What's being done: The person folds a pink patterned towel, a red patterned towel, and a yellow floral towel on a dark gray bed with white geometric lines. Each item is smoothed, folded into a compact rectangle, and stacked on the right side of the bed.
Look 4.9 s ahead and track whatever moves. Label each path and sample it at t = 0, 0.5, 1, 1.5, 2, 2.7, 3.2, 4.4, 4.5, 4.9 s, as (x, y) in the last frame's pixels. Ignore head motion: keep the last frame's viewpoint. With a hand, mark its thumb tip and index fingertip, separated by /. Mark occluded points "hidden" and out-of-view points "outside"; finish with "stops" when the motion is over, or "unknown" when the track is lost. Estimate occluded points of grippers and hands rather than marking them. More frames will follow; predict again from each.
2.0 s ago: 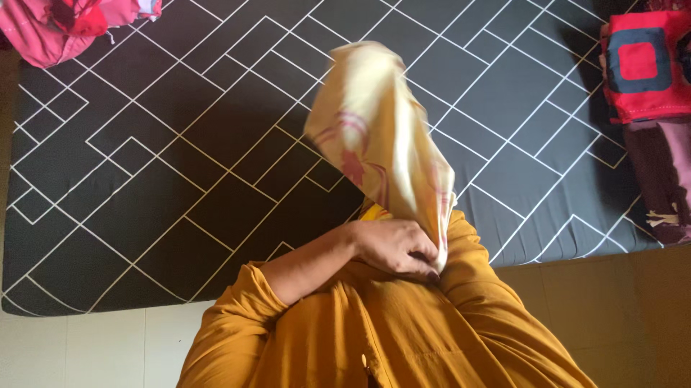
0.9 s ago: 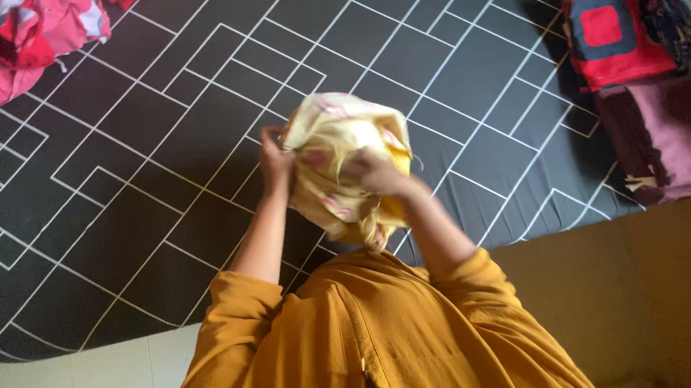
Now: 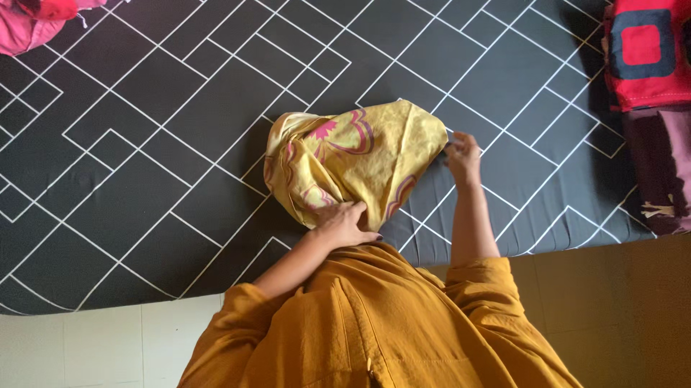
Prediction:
yellow cloth with pink butterflies: (351, 162) (351, 174) (307, 137) (308, 139) (302, 138) (309, 176) (330, 181) (332, 144) (330, 144) (328, 122)
left hand: (373, 232)/(360, 210) (313, 168)/(309, 162) (222, 141)/(191, 116) (289, 176)/(287, 167) (367, 196)/(337, 161) (244, 157)/(249, 149) (243, 171)/(236, 158) (352, 205)/(339, 188) (335, 196)/(329, 185) (188, 128)/(160, 106)
right hand: (447, 146)/(453, 133) (424, 128)/(418, 129) (357, 92)/(352, 56) (380, 139)/(382, 124) (382, 131)/(372, 128) (395, 118)/(396, 115) (419, 131)/(415, 119) (430, 159)/(452, 166) (415, 159)/(428, 165) (484, 85)/(485, 73)

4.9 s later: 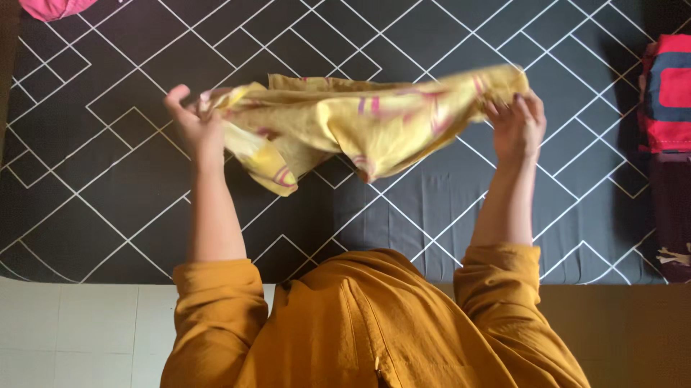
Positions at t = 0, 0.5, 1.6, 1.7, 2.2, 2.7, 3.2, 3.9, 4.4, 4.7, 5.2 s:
yellow cloth with pink butterflies: (356, 121) (349, 128) (374, 140) (387, 139) (381, 131) (386, 141) (350, 166) (354, 196) (351, 183) (356, 169) (363, 154)
left hand: (216, 114)/(190, 89) (341, 190)/(345, 167) (399, 170)/(398, 158) (352, 164)/(351, 147) (301, 162)/(286, 142) (253, 136)/(262, 137) (202, 128)/(218, 137) (328, 277)/(327, 269) (326, 248)/(332, 251) (269, 199)/(273, 198) (236, 188)/(242, 180)
right hand: (515, 97)/(517, 86) (376, 193)/(397, 184) (510, 153)/(501, 155) (538, 163)/(543, 146) (363, 161)/(361, 146) (412, 142)/(403, 142) (430, 189)/(427, 187) (501, 267)/(497, 260) (480, 257)/(475, 247) (495, 247)/(487, 239) (504, 200)/(492, 188)

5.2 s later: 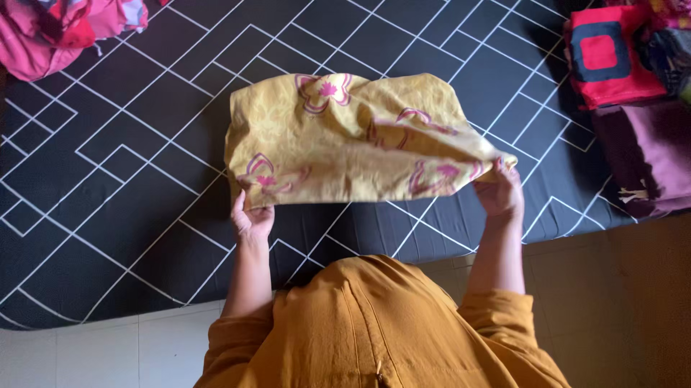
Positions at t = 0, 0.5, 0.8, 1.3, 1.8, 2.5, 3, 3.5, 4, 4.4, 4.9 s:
yellow cloth with pink butterflies: (354, 140) (352, 198) (350, 163) (329, 95) (340, 128) (338, 164) (343, 177) (337, 165) (345, 156) (347, 150) (352, 149)
left hand: (241, 193)/(246, 186) (189, 218)/(210, 187) (213, 141)/(232, 136) (201, 172)/(214, 160) (228, 207)/(227, 203) (212, 261)/(201, 259) (331, 133)/(325, 112) (411, 132)/(416, 112) (419, 131)/(424, 112) (417, 133)/(425, 112) (434, 94)/(438, 86)
right hand: (492, 161)/(479, 154) (525, 174)/(517, 172) (489, 111)/(477, 104) (490, 137)/(479, 133) (477, 178)/(477, 178) (479, 226)/(486, 219) (476, 134)/(473, 129) (429, 119)/(430, 110) (434, 105)/(434, 102) (458, 88)/(459, 88) (446, 98)/(454, 88)

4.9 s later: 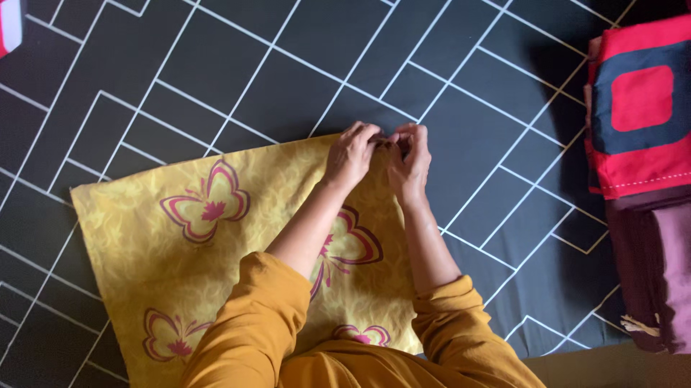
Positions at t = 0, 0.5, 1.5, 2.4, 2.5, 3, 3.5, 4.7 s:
yellow cloth with pink butterflies: (254, 259) (258, 258) (250, 262) (245, 278) (243, 278) (244, 260) (228, 248) (122, 298)
left hand: (373, 141)/(377, 130) (373, 147)/(375, 144) (373, 150)/(367, 137) (333, 214)/(314, 178) (310, 223)/(289, 193) (98, 233)/(82, 228) (130, 281)/(115, 280) (184, 297)/(187, 294)
right hand: (391, 143)/(399, 132) (398, 148)/(400, 142) (383, 152)/(386, 147) (382, 154)/(405, 121) (369, 162)/(392, 130) (288, 235)/(282, 207) (114, 247)/(89, 231) (106, 218)/(87, 206)

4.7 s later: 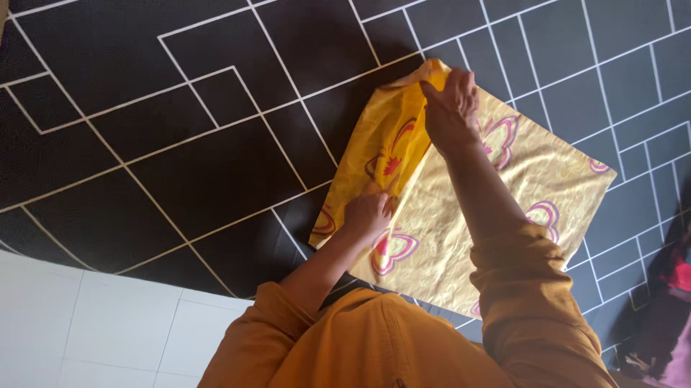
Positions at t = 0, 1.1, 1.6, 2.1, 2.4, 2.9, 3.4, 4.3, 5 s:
yellow cloth with pink butterflies: (456, 189) (465, 198) (465, 189) (463, 176) (462, 183) (463, 185) (464, 214) (474, 231) (456, 247)
left hand: (390, 206)/(386, 204) (392, 211)/(387, 184) (408, 223)/(381, 232) (362, 254)/(342, 248) (342, 243)/(332, 245) (373, 211)/(385, 193) (442, 161)/(450, 125) (376, 106)/(393, 103) (370, 190)/(383, 183)
right hand: (427, 108)/(424, 87) (443, 125)/(428, 110) (451, 80)/(451, 57) (426, 46)/(424, 46) (424, 42)/(421, 39) (454, 73)/(450, 66) (486, 183)/(518, 161) (611, 226)/(609, 224) (566, 276)/(567, 272)

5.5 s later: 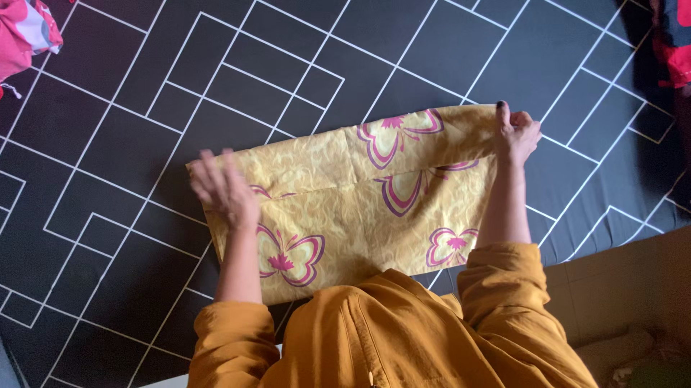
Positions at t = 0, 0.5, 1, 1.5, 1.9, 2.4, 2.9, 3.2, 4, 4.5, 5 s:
yellow cloth with pink butterflies: (351, 203) (355, 200) (353, 204) (349, 214) (356, 210) (368, 196) (359, 185) (358, 178) (363, 181) (368, 175) (371, 177)
left hand: (229, 177)/(226, 147) (198, 158)/(198, 156) (263, 176)/(243, 151) (266, 189)/(238, 167) (264, 295)/(267, 269) (256, 288)/(263, 278) (217, 232)/(218, 230) (224, 221)/(220, 226) (230, 226)/(222, 231) (301, 208)/(284, 180) (313, 199)/(295, 173)
right hand: (500, 106)/(504, 123) (502, 104)/(508, 113) (413, 134)/(429, 110) (471, 149)/(498, 123) (434, 238)/(449, 208) (455, 245)/(446, 240) (516, 184)/(516, 181) (516, 168)/(518, 172) (512, 166)/(517, 167) (450, 169)/(460, 138) (506, 146)/(527, 125)

